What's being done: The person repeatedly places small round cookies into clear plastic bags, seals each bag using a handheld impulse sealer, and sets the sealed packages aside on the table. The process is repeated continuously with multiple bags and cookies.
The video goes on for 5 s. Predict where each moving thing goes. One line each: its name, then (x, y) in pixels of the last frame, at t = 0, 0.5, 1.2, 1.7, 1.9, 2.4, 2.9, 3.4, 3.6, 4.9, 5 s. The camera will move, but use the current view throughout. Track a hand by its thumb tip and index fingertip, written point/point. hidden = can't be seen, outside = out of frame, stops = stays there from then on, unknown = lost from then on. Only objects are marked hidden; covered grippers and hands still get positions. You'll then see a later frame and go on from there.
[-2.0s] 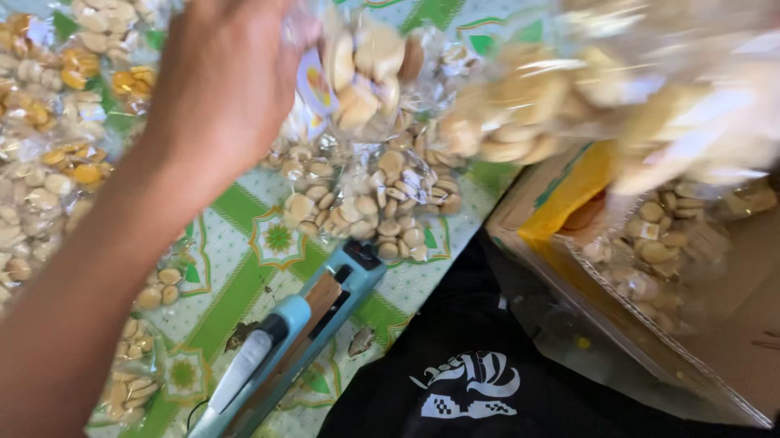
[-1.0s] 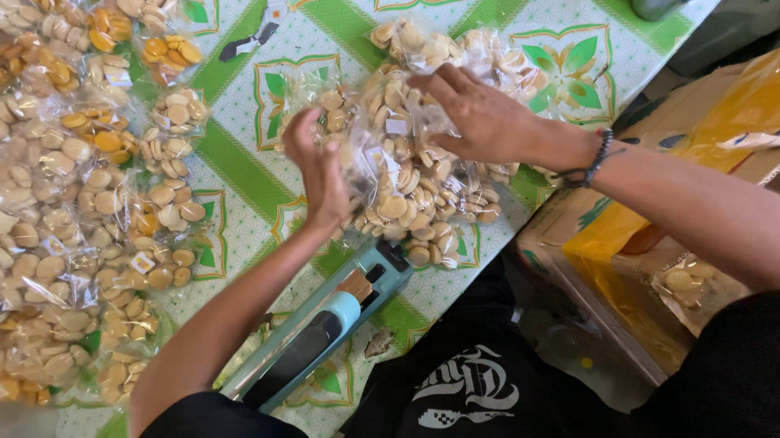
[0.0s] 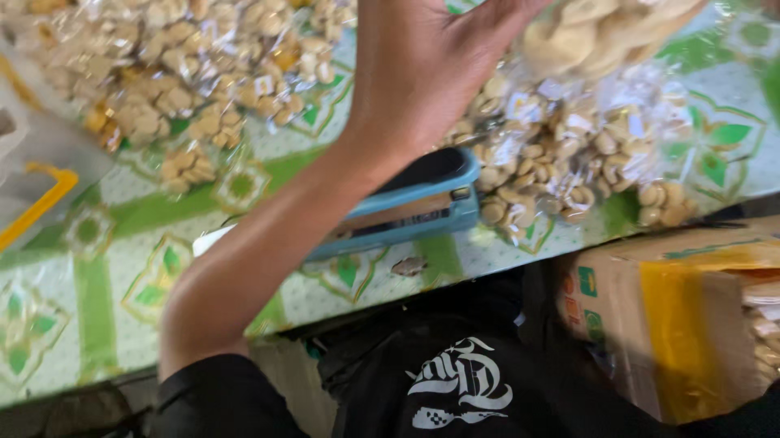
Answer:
blue impulse sealer: (372, 213) (372, 213) (372, 213) (372, 213) (277, 285) (291, 272) (296, 265) (297, 262) (298, 262) (288, 259) (288, 259)
clear bag of round cookies: hidden (310, 329) (346, 283) (345, 284) (343, 284) (340, 284) (337, 284) (338, 281) (339, 283) (321, 348) (313, 340)
right hand: (597, 33)/(584, 34) (354, 277)/(350, 275) (333, 236)/(333, 223) (453, 99)/(445, 95) (348, 186)/(347, 167) (338, 187)/(361, 175) (338, 188)/(363, 173) (335, 189)/(357, 177) (334, 190)/(356, 178) (325, 324)/(326, 318) (332, 311)/(331, 304)

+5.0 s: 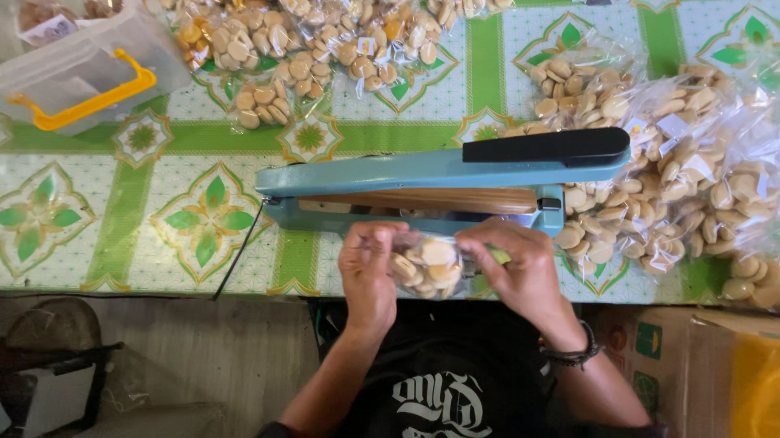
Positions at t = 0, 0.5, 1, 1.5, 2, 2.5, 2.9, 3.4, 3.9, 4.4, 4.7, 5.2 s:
blue impulse sealer: (422, 189) (422, 189) (422, 189) (422, 189) (422, 189) (422, 189) (422, 189) (422, 189) (422, 189) (409, 201) stops
clear bag of round cookies: (427, 264) (444, 262) (398, 260) hidden hidden hidden hidden hidden hidden hidden hidden hidden
clear bag of round cookies: hidden hidden hidden hidden hidden (555, 302) (479, 268) (455, 246) (449, 236) (447, 238) stops
left hand: (387, 231)/(395, 231) (424, 263)/(430, 248) (354, 228)/(357, 235) (385, 237)/(360, 188) (386, 253)/(380, 222) (505, 321)/(528, 257) (481, 299)/(478, 255) (456, 255)/(464, 247) (444, 240)/(452, 234) stops
right hand: (460, 243)/(460, 237) (448, 279)/(465, 249) (544, 274)/(543, 251) (601, 181)/(606, 164) (627, 159)/(632, 158) (606, 277)/(607, 272) (519, 266)/(529, 244) (449, 197)/(450, 179) (560, 90)/(573, 82) (481, 150)/(497, 156) stops

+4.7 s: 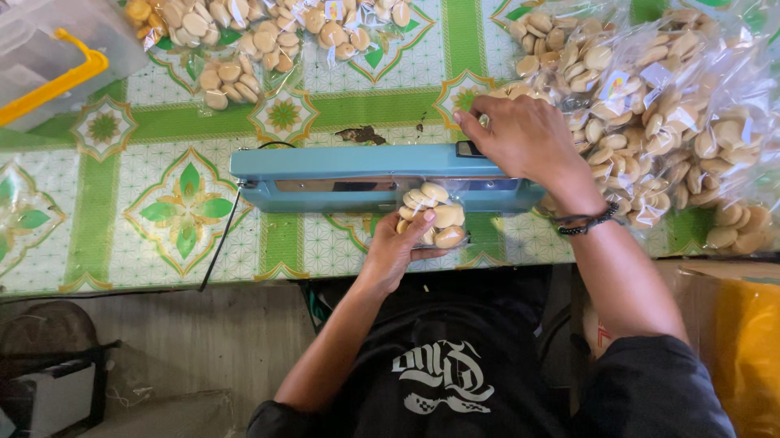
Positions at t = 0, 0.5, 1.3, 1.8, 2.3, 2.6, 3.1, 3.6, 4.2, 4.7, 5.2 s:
blue impulse sealer: (390, 176) (390, 178) (394, 169) (403, 158) stops
clear bag of round cookies: (431, 214) (433, 215) (431, 213) (443, 246) (276, 81) hidden hidden hidden hidden hidden hidden
clear bag of round cookies: hidden hidden hidden hidden hidden (726, 129) (695, 112) (464, 220) (442, 223) (455, 202) (448, 200)
left hand: (428, 213)/(433, 211) (428, 212)/(435, 209) (430, 219)/(432, 214) (438, 254)/(423, 215) (276, 193)/(259, 174) (318, 213)/(287, 182) (422, 231)/(413, 208) (439, 210)/(450, 204) (405, 194)/(417, 192) (435, 214)/(422, 205) (446, 207)/(450, 207)
right hand: (459, 115)/(476, 120) (461, 113)/(479, 123) (465, 82)/(466, 73) (448, 229)/(449, 218) (620, 180)/(600, 185) (684, 110)/(754, 100) (759, 109)/(776, 100) (521, 209)/(504, 195) (460, 214)/(462, 200) (467, 147)/(471, 135) (632, 4)/outside

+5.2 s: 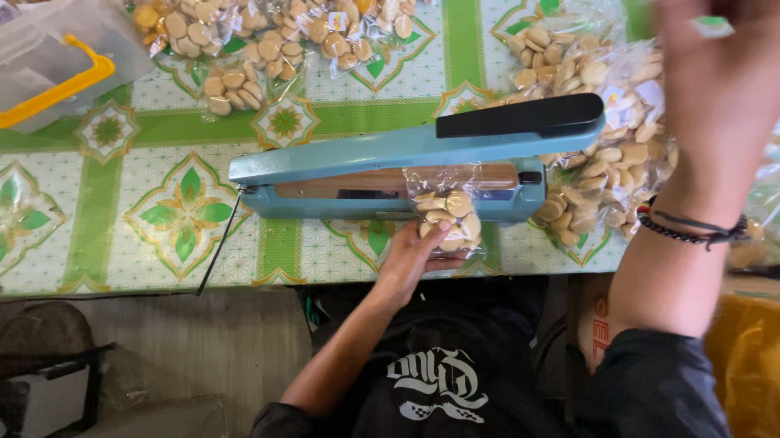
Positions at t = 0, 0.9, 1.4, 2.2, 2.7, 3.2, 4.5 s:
blue impulse sealer: (397, 169) (393, 188) (392, 188) (394, 178) (404, 173) stops
clear bag of round cookies: (446, 215) (444, 224) (444, 222) (450, 223) (446, 291) hidden hidden
clear bag of round cookies: hidden hidden hidden hidden hidden (635, 90) (452, 220)
left hand: (444, 223)/(448, 222) (448, 229)/(448, 226) (447, 228)/(448, 226) (452, 250)/(448, 227) (434, 260)/(435, 256) (328, 213)/(308, 176) (418, 211)/(410, 204)
right hand: (622, 40)/(632, 31) (441, 142)/(436, 144) (440, 144)/(434, 138) (465, 141)/(457, 127) (462, 273)/(474, 265) (608, 97)/(628, 99) (475, 176)/(481, 174)

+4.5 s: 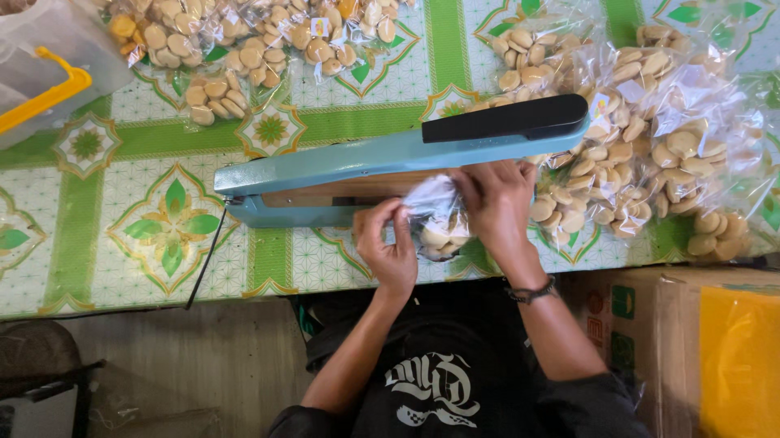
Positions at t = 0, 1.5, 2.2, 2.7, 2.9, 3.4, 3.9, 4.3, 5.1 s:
blue impulse sealer: (386, 176) (375, 188) (376, 188) (380, 181) (385, 177) stops
clear bag of round cookies: (439, 219) (431, 222) (432, 221) (433, 221) (444, 230) (422, 267) (419, 286) (446, 314) hidden
left hand: (404, 211)/(397, 205) (437, 230)/(436, 219) (436, 227)/(439, 218) (440, 240)/(440, 225) (452, 262)/(449, 231) (378, 225)/(394, 229) (389, 253)/(403, 274) (421, 283)/(421, 287) (375, 255)/(367, 223)
right hand: (460, 174)/(467, 171) (470, 125)/(488, 126) (475, 122)/(487, 125) (509, 115)/(523, 92) (477, 220)/(478, 197) (442, 249)/(450, 246) (410, 276)/(432, 278) (452, 286)/(460, 299) (577, 91)/(581, 92)

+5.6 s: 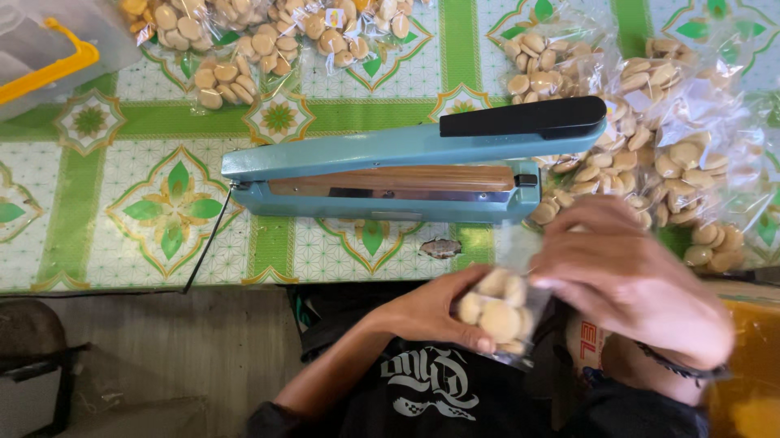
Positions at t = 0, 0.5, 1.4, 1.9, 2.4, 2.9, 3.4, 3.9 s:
blue impulse sealer: (392, 173) (392, 173) (382, 185) (387, 182) (388, 182) (391, 174) (400, 173) (400, 173)
clear bag of round cookies: (501, 309) (436, 228) (406, 221) (413, 218) (412, 217) (411, 213) (426, 256) (238, 19)
left hand: (493, 344)/(505, 281) (448, 250)/(450, 235) (408, 220)/(416, 213) (410, 221)/(416, 210) (408, 219)/(416, 212) (410, 222)/(416, 212) (426, 268)/(419, 218) (260, 184)/(259, 158)
right hand: (543, 286)/(543, 273) (421, 200)/(409, 183) (441, 125)/(450, 127) (444, 131)/(442, 144) (443, 134)/(432, 131) (441, 101)/(440, 72) (435, 240)/(436, 227) (515, 181)/(501, 161)

